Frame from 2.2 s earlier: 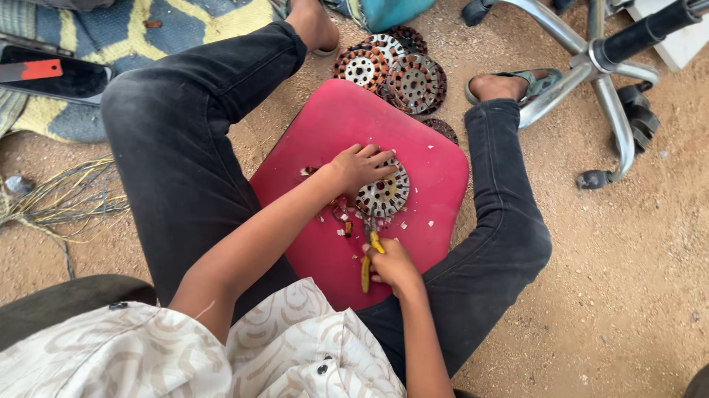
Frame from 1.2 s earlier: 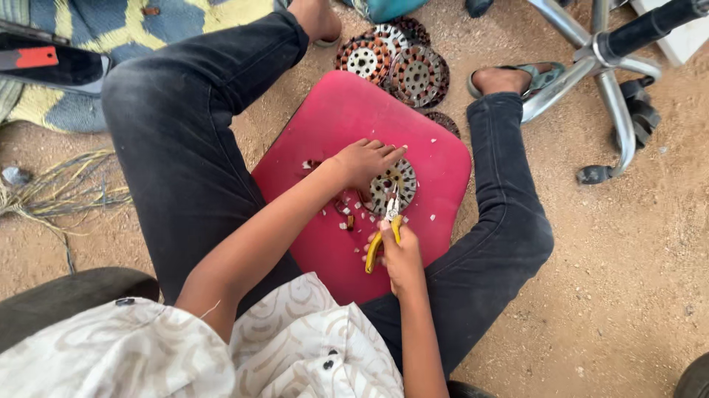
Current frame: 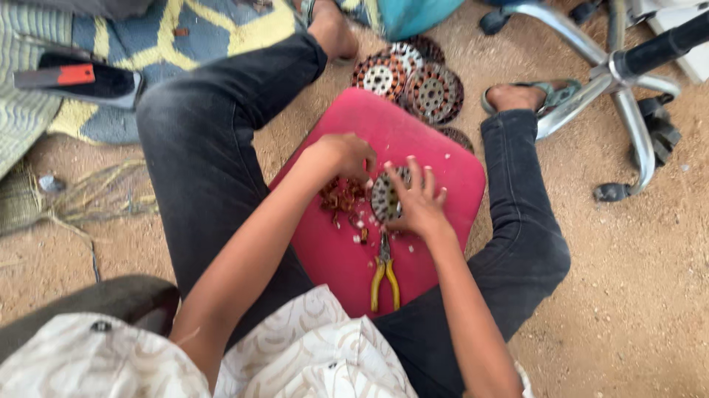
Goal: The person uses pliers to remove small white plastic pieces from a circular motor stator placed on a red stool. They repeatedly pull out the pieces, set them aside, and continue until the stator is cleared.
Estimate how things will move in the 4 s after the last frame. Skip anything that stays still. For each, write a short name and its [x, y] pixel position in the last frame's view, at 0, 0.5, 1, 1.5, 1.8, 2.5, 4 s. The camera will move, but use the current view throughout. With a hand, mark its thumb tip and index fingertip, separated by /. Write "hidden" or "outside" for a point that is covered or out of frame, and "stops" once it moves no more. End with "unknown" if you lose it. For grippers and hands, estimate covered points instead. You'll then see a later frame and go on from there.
bare grey metal stator: [395, 196] [387, 188] [374, 188] [381, 171] [383, 155] [479, 106] [476, 84]
bunch of copper wire coils: [341, 197] [341, 197] [341, 197] [341, 197] [341, 197] [341, 197] [322, 143]
left hand: [364, 189]/[365, 173] [352, 166]/[355, 139] [340, 153]/[332, 133] [369, 167]/[365, 159] [364, 137]/[362, 138] [379, 67]/[370, 78] [355, 37]/[355, 45]
right hand: [387, 232]/[389, 164] [367, 219]/[371, 163] [341, 210]/[356, 159] [348, 186]/[378, 137] [395, 157]/[389, 154] [499, 81]/[483, 87] [326, 188]/[335, 171]

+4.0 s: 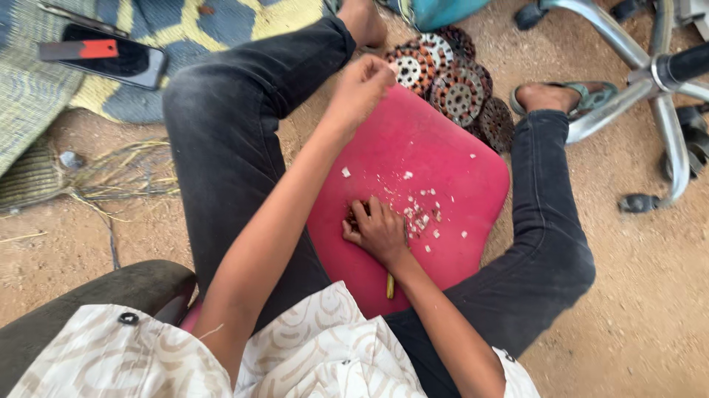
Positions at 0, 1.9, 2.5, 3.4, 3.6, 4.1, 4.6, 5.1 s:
yellow-handled pliers: [391, 265] [391, 265] [391, 265] [416, 229] [414, 225] [434, 202] [432, 193] [438, 191]
copper-wound stator: [458, 95] [458, 95] [474, 70] [394, 165] [390, 162] [389, 160] [384, 152] [386, 147]
left hand: [393, 68]/[392, 75] outside outside [414, 141]/[426, 109] [392, 182]/[426, 123] [386, 180]/[427, 123] [398, 178]/[406, 110] [404, 178]/[412, 106]
right hand: [347, 219]/[358, 203] outside [453, 59]/[514, 26] [402, 242]/[427, 250] [392, 240]/[419, 237] [440, 207]/[444, 213] [434, 200]/[440, 201] [439, 201]/[448, 205]

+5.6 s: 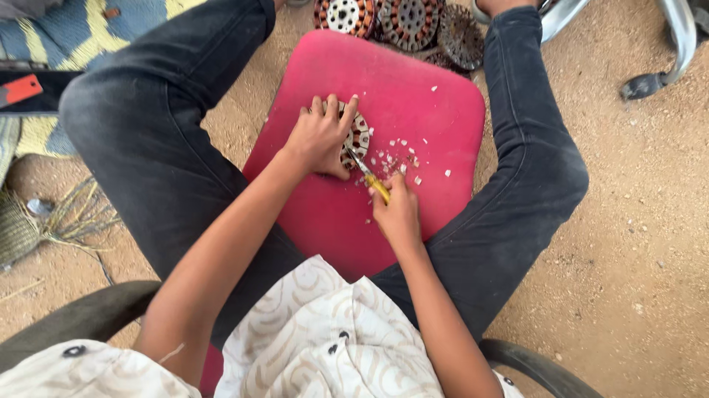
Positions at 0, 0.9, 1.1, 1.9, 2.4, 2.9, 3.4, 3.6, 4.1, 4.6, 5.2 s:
yellow-handled pliers: [374, 182] [367, 172] [390, 157] [368, 183] [354, 176] [367, 168] [372, 183] [367, 195] [359, 197] [359, 193] [357, 185]
left hand: [342, 178]/[350, 95] [340, 177]/[347, 103] [345, 160]/[348, 90] [344, 75]/[337, 87] [326, 108]/[314, 106] [346, 84]/[336, 103] [350, 78]/[348, 112] [328, 65]/[324, 86] [338, 103]/[320, 94] [338, 103]/[321, 93] [333, 97]/[320, 95]
right hand: [369, 188]/[382, 186] [365, 180]/[377, 181] [388, 162]/[384, 164] [371, 187]/[379, 179] [359, 182]/[367, 179] [363, 170]/[380, 172] [367, 187]/[377, 186] [370, 198]/[377, 191] [363, 205]/[369, 200] [367, 200]/[374, 200] [356, 197]/[372, 183]

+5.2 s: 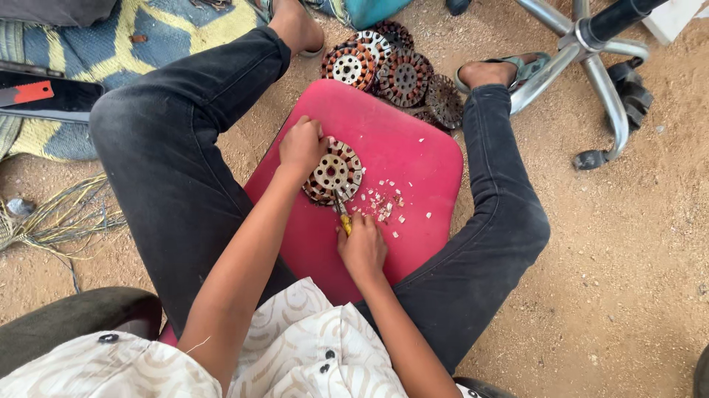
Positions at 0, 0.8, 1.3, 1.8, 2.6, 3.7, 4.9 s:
yellow-handled pliers: [345, 218] [364, 211] [344, 223] [339, 222] [340, 221] [347, 229] [367, 233]
copper-wound stator: [331, 171] [331, 172] [332, 170] [332, 170] [331, 168] [339, 171] [348, 176]
left hand: [328, 139]/[317, 136] [377, 152]/[364, 169] [325, 128]/[310, 135] [326, 138]/[307, 138] [326, 140]/[306, 143] [328, 146]/[306, 150] [335, 216]/[332, 138]
right hand: [340, 230]/[356, 219] [355, 210]/[361, 211] [342, 230]/[346, 219] [337, 227]/[344, 220] [335, 227]/[344, 223] [343, 234]/[354, 233] [365, 241]/[374, 238]

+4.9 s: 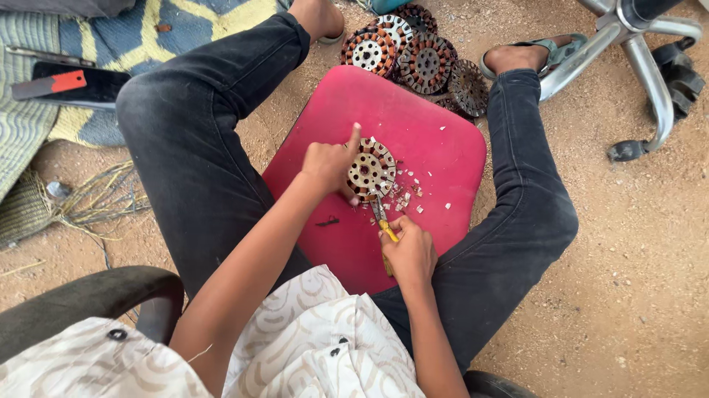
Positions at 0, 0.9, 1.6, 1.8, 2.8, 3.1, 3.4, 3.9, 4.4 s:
yellow-handled pliers: [383, 224] [383, 224] [395, 210] [398, 209] [369, 207] [370, 209] [386, 201] [386, 231] [390, 233]
left hand: [353, 207]/[351, 130] [352, 210]/[360, 140] [360, 197]/[364, 136] [372, 177]/[353, 148] [353, 143]/[343, 137] [355, 133]/[341, 132] [400, 151]/[395, 175] [409, 159]/[397, 151] [425, 191]/[423, 179]
right hand: [382, 233]/[391, 230] [383, 233]/[395, 230] [386, 213]/[399, 221] [395, 213]/[406, 211] [366, 213]/[380, 213] [370, 220]/[379, 218] [373, 201]/[386, 206] [379, 235]/[389, 236] [446, 202]/[416, 200]

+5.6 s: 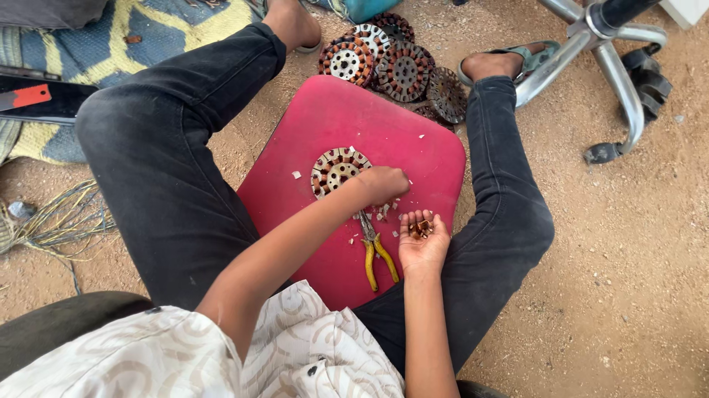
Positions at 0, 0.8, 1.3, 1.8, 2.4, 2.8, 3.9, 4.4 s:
copper-wound stator: [341, 178] [341, 178] [341, 178] [341, 178] [339, 175] [332, 183] [320, 167] [327, 177]
small handful of copper scraps: [420, 229] [406, 225] [402, 216] hidden hidden hidden hidden hidden
left hand: [389, 195]/[393, 193] [399, 207]/[397, 196] [393, 208]/[408, 203] [374, 138]/[378, 127] [344, 221]/[376, 160] [337, 219]/[364, 158] [325, 201]/[344, 136] [335, 216]/[356, 157]
right hand: [438, 215]/[427, 215] [420, 204]/[409, 205] [424, 198]/[413, 189] [466, 36]/[440, 39] [401, 135]/[392, 116] [381, 190]/[375, 166] [441, 230]/[421, 224] [411, 239]/[403, 223]

